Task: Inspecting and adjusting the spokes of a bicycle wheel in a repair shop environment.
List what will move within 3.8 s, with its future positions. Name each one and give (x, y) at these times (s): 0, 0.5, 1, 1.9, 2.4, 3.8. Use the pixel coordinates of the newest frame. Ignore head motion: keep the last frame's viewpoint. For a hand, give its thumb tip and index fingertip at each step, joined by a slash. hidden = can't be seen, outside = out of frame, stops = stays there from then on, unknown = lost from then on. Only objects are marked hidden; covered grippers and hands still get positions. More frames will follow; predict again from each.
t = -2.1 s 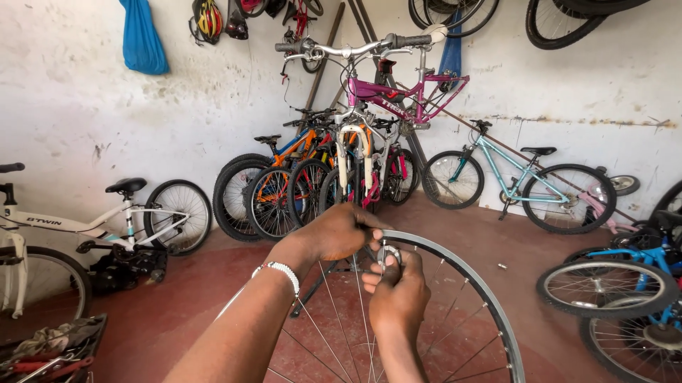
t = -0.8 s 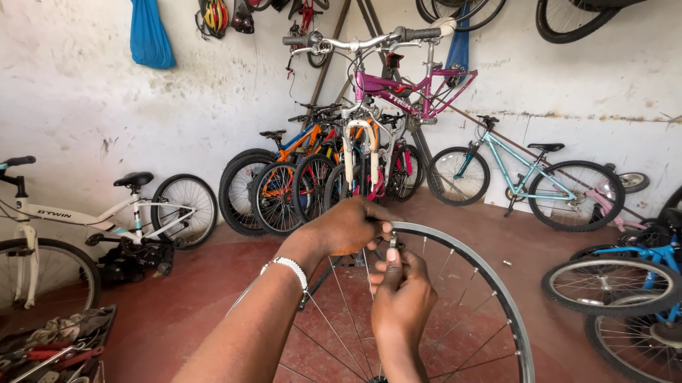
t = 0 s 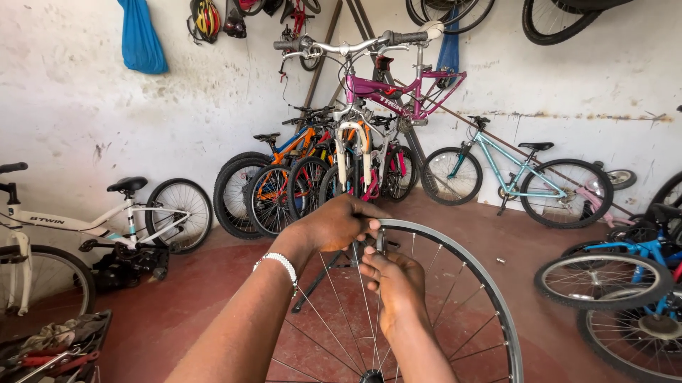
silver bicycle wheel without tire: (384, 317) (382, 314) (368, 314) (355, 308) (353, 306) (350, 313)
round metal spoke wrench: (380, 242) (379, 242) (379, 240) (369, 243) hidden (335, 251)
left hand: (373, 227)/(389, 224) (371, 233)/(387, 224) (365, 243)/(372, 221) (383, 265)/(369, 243) (379, 253)/(356, 212) (322, 249)/(328, 248)
right hand: (373, 258)/(370, 254) (375, 265)/(378, 252) (371, 276)/(380, 254) (381, 244)/(369, 229) (370, 219)/(370, 230) (334, 215)/(352, 241)

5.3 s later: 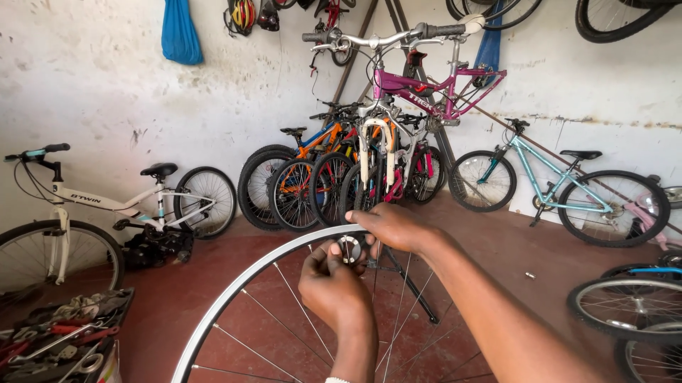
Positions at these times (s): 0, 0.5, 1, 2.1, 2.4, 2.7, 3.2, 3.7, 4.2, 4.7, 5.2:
silver bicycle wheel without tire: (352, 319) (349, 317) (351, 318) (353, 316) (354, 316) (350, 317) (353, 317) (351, 319) (357, 316) (354, 317) (365, 322)
round metal spoke wrench: (347, 249) (349, 247) (348, 247) (346, 247) (347, 247) (344, 243) (351, 245) (317, 260) (324, 247) (376, 245) (378, 251)
left hand: (337, 248)/(338, 249) (360, 250)/(341, 245) (348, 256)/(335, 259) (344, 253)/(358, 252) (342, 260)/(329, 249) (344, 245)/(349, 256) (335, 248)/(360, 249) (323, 267)/(315, 262) (328, 254)/(335, 256) (373, 260)/(377, 247) (376, 264)/(380, 255)
right hand: (352, 219)/(366, 245) (354, 216)/(368, 241) (352, 216)/(374, 241) (353, 214)/(371, 243) (351, 215)/(373, 242) (352, 212)/(373, 239) (354, 212)/(375, 239) (355, 213)/(376, 240) (369, 208)/(386, 234) (441, 226)/(446, 262) (450, 228)/(447, 270)

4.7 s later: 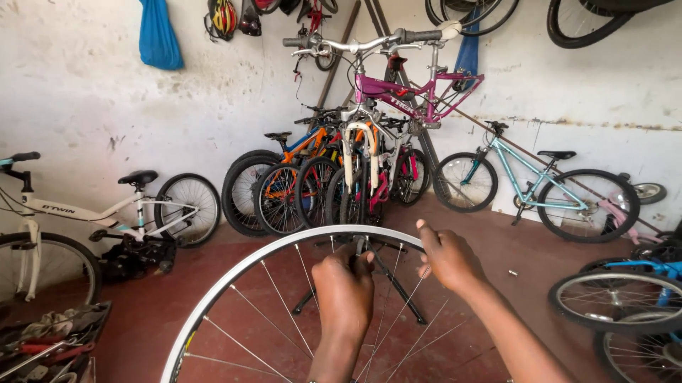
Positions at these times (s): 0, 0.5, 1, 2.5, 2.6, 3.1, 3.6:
round metal spoke wrench: (360, 247) (363, 253) (369, 253) stops
left hand: (358, 262)/(362, 249) (361, 266)/(365, 256) (363, 257)/(368, 246) (371, 250)/(377, 251) (374, 253)/(379, 251) (379, 263)/(381, 263) (379, 252)/(377, 251)
right hand: (423, 227)/(428, 262) (431, 228)/(429, 269) (432, 227)/(431, 267) (438, 231)/(435, 273) stops

